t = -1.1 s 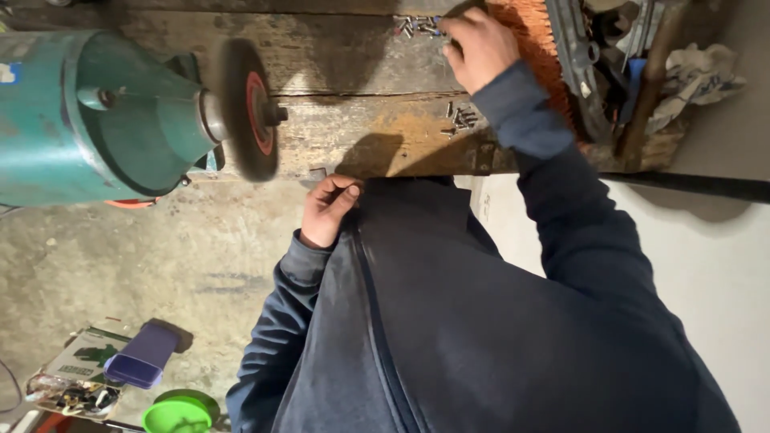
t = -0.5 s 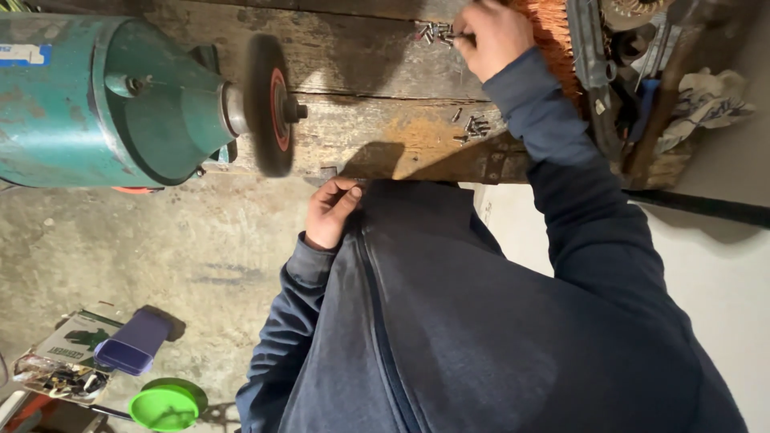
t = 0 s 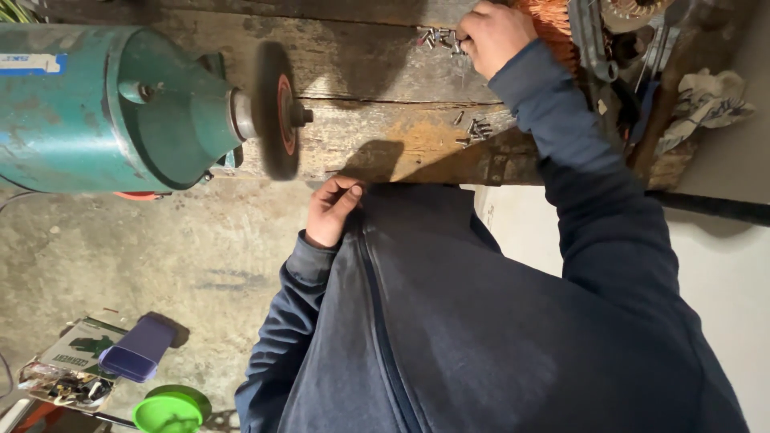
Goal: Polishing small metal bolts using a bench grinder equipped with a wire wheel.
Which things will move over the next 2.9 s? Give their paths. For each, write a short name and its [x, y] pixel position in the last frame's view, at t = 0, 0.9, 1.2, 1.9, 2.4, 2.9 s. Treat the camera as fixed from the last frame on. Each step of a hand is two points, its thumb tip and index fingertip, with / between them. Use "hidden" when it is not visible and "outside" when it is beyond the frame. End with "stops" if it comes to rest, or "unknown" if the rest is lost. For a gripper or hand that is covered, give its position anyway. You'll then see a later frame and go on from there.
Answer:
small blue-tipped bolt: [410, 86] [321, 178] [313, 173] [317, 172] stops
left hand: [356, 191]/[359, 188] [317, 185]/[321, 172] [311, 179]/[314, 166] stops
right hand: [464, 40]/[466, 35] [321, 185]/[320, 175] [318, 178]/[318, 170] [318, 170]/[323, 165] [322, 168]/[328, 168] [324, 166]/[325, 168]

